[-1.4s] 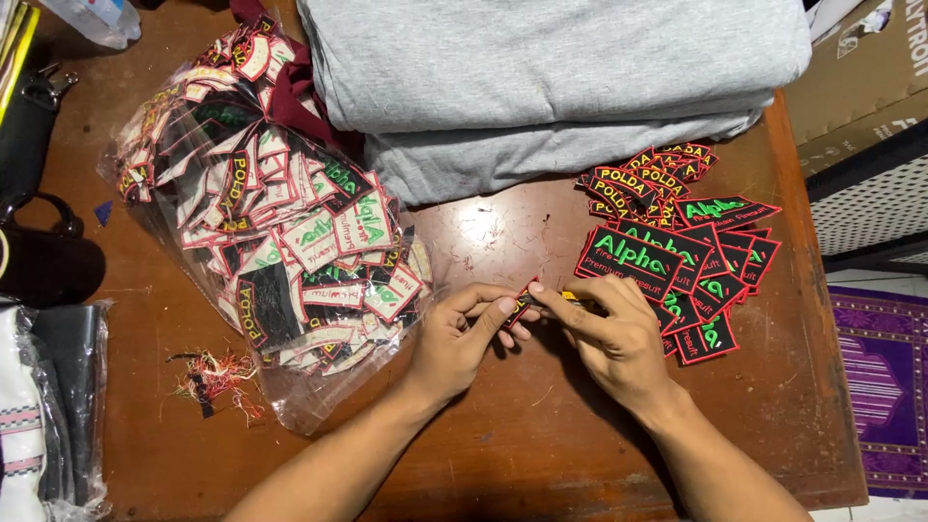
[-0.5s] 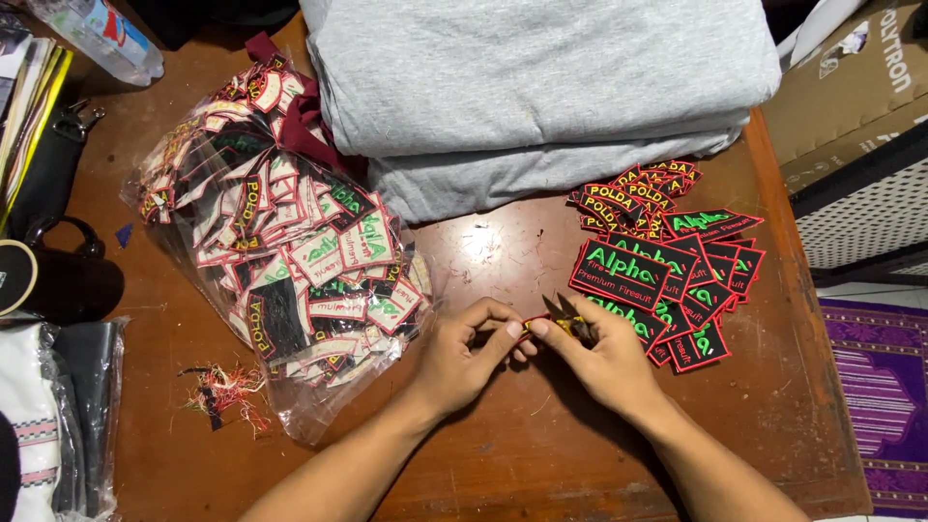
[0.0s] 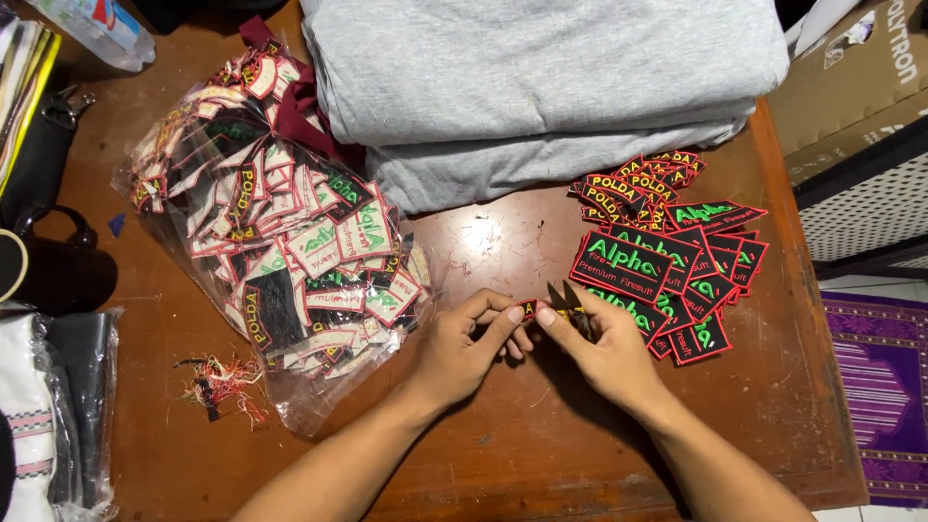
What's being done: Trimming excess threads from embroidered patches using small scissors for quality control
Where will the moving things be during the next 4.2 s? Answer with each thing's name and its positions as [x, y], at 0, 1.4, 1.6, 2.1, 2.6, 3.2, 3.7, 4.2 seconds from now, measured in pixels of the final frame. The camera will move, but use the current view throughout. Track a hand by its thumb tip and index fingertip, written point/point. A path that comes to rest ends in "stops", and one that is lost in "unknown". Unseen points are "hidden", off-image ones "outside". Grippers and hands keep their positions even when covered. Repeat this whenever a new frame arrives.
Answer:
small curved POLDA patch: [528, 312] [533, 291] [532, 291] [540, 303] [540, 313] [534, 318] [538, 304] [622, 234]
yellow and black thread snips: [573, 310] [597, 290] [594, 290] [590, 300] [601, 301] [576, 312] [610, 299] [705, 266]
left hand: [519, 310]/[528, 320] [491, 301]/[512, 290] [512, 308]/[518, 301] [526, 313]/[531, 320] [520, 316]/[531, 327] [530, 318]/[533, 331] [507, 300]/[522, 297] [506, 299]/[520, 298]
right hand: [535, 314]/[532, 317] [568, 287]/[564, 292] [567, 288]/[563, 290] [557, 299]/[561, 313] [564, 291]/[553, 306] [532, 309]/[535, 323] [570, 290]/[568, 301] [665, 241]/[654, 228]

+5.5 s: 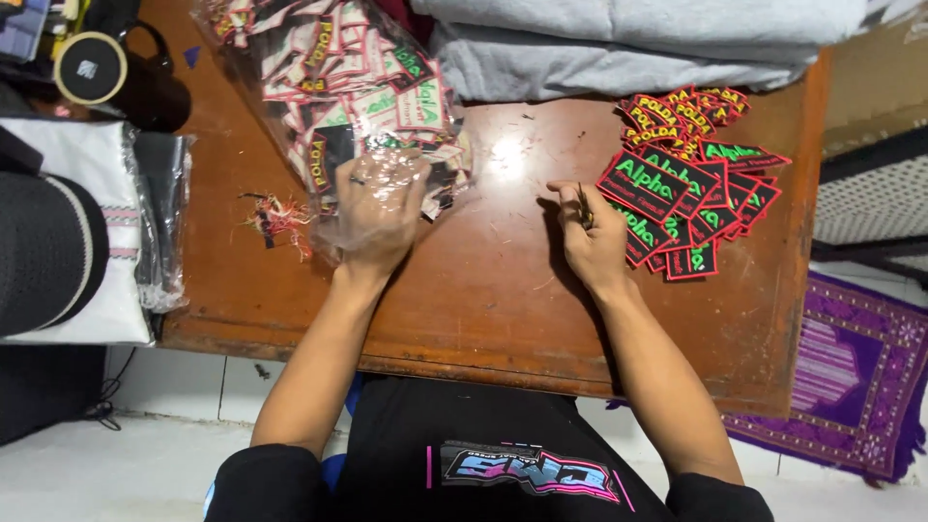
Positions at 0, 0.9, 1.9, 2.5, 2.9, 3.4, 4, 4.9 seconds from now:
yellow and black thread snips: [583, 209] [590, 208] [618, 191] [604, 198] [614, 139] [602, 177] [589, 190] [595, 156]
rectangular black Alpha patch: hidden [524, 240] [541, 179] [530, 188] [531, 178] [541, 171] [523, 184] [514, 172]
left hand: [424, 178]/[423, 173] [535, 200]/[544, 200] [547, 213]/[547, 192] [551, 191]/[549, 185] [543, 184]/[533, 173] [555, 181]/[545, 183] [543, 191]/[529, 209] [543, 173]/[541, 198]
right hand: [566, 195]/[550, 190] [550, 212]/[552, 217] [584, 180]/[583, 175] [571, 189]/[573, 182] [618, 149]/[618, 131] [578, 171]/[583, 168] [561, 196]/[562, 190] [588, 160]/[568, 148]

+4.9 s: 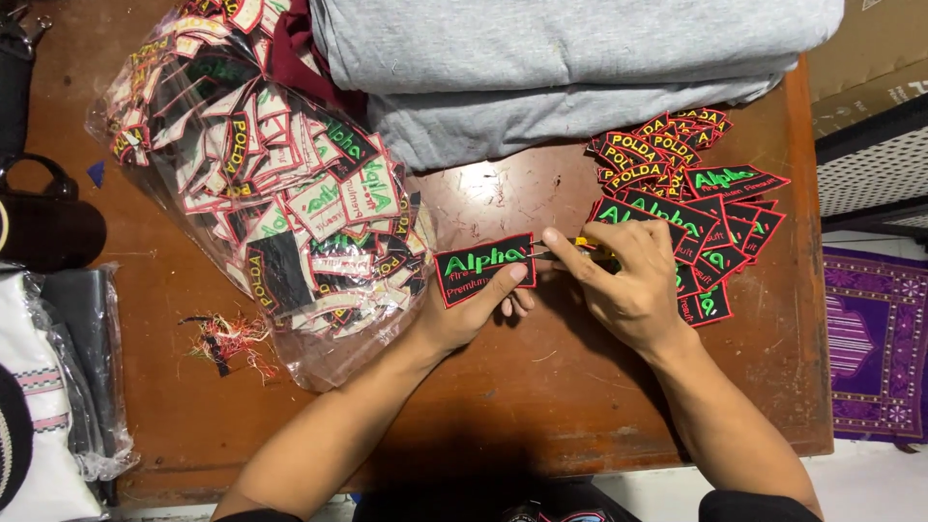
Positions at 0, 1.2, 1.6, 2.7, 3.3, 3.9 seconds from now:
left hand: [522, 268]/[524, 295] [522, 259]/[524, 278] [524, 262]/[525, 279] [514, 263]/[522, 255] stops

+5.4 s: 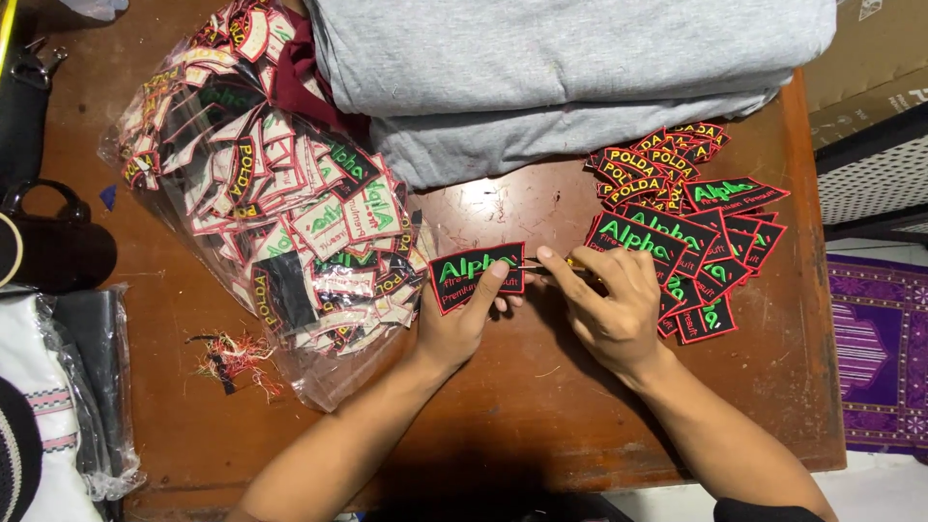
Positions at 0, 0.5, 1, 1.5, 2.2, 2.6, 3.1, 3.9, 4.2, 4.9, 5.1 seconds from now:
yellow and black thread snips: [568, 264] [569, 258] [568, 261] [568, 262] [568, 264] [568, 265] [585, 250] [578, 264] [578, 263] [582, 257] [590, 249]
rectangular black Alpha patch: [477, 276] [485, 274] [488, 272] [489, 274] [489, 274] [489, 275] [484, 268] [521, 291] [516, 285] [514, 281] [508, 279]
left hand: [509, 264]/[516, 291] [509, 269]/[517, 293] [510, 266]/[517, 289] [514, 267]/[518, 292] [509, 271]/[514, 295] [508, 271]/[513, 292] [504, 267]/[513, 288] [531, 298]/[532, 277] [527, 285]/[524, 268] stops
right hand: [558, 273]/[542, 259] [559, 271]/[540, 250] [567, 271]/[541, 258] [565, 270]/[540, 259] [562, 271]/[542, 259] [564, 270]/[542, 261] [578, 250]/[570, 238] [545, 278]/[552, 265] [546, 288]/[553, 281] [550, 272]/[554, 261] [566, 265]/[559, 260]

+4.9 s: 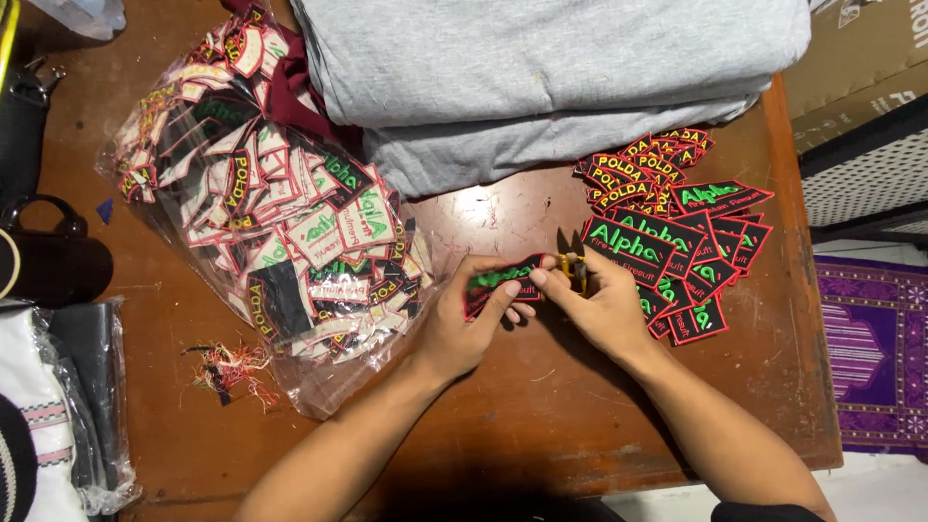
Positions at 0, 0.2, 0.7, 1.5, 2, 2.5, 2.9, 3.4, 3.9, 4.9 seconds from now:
yellow and black thread snips: [573, 260] [580, 252] [576, 255] [579, 281] [571, 299] [596, 281] [595, 264] [565, 253] [560, 262] [558, 265]
rectangular black Alpha patch: [506, 284] [500, 283] [497, 281] [471, 269] [494, 282] [470, 265] [464, 266] stops
left hand: [517, 286]/[515, 272] [519, 283]/[517, 271] [515, 279]/[513, 267] [495, 270]/[516, 297] [514, 283]/[515, 316] [494, 267]/[505, 293] [489, 270]/[504, 294] [489, 270]/[508, 289] [489, 270]/[513, 295] [491, 273]/[515, 301]
right hand: [542, 276]/[545, 265] [557, 268]/[550, 263] [545, 266]/[542, 266] [542, 277]/[542, 277] [528, 298]/[531, 302] [559, 265]/[554, 273] [581, 255]/[565, 217] [549, 268]/[543, 246] [543, 276]/[536, 256] [541, 279]/[537, 261]

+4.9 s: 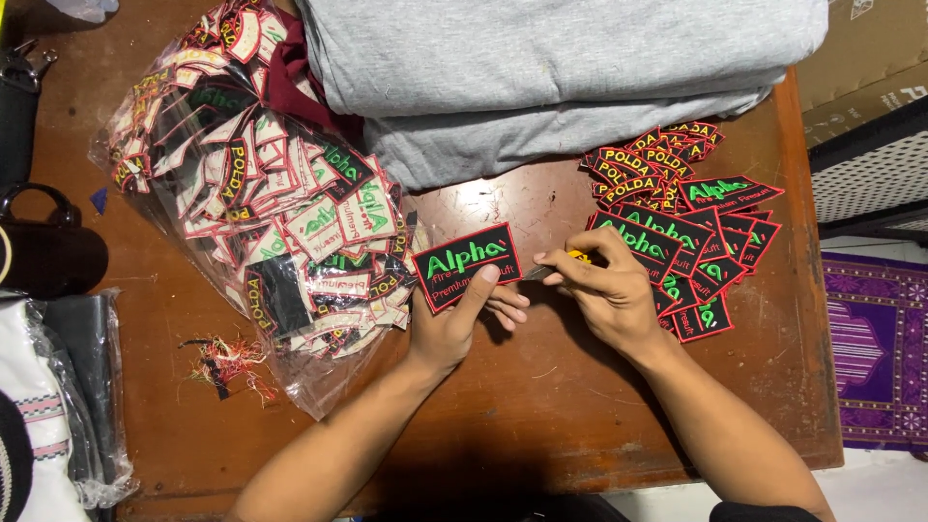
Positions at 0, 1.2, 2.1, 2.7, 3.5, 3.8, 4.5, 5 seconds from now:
yellow and black thread snips: [564, 262] [578, 282] [590, 254] [573, 256] [567, 261] stops
rectangular black Alpha patch: [465, 265] [513, 283] [513, 268] stops
left hand: [495, 271]/[519, 299] [533, 295]/[535, 318] [492, 264]/[503, 279] [494, 259]/[506, 260] [498, 263]/[511, 260] stops
right hand: [546, 277]/[542, 258] [540, 282]/[549, 290] [598, 259]/[573, 217] [551, 272]/[539, 252] [554, 275]/[535, 258] [561, 271]/[535, 257] stops

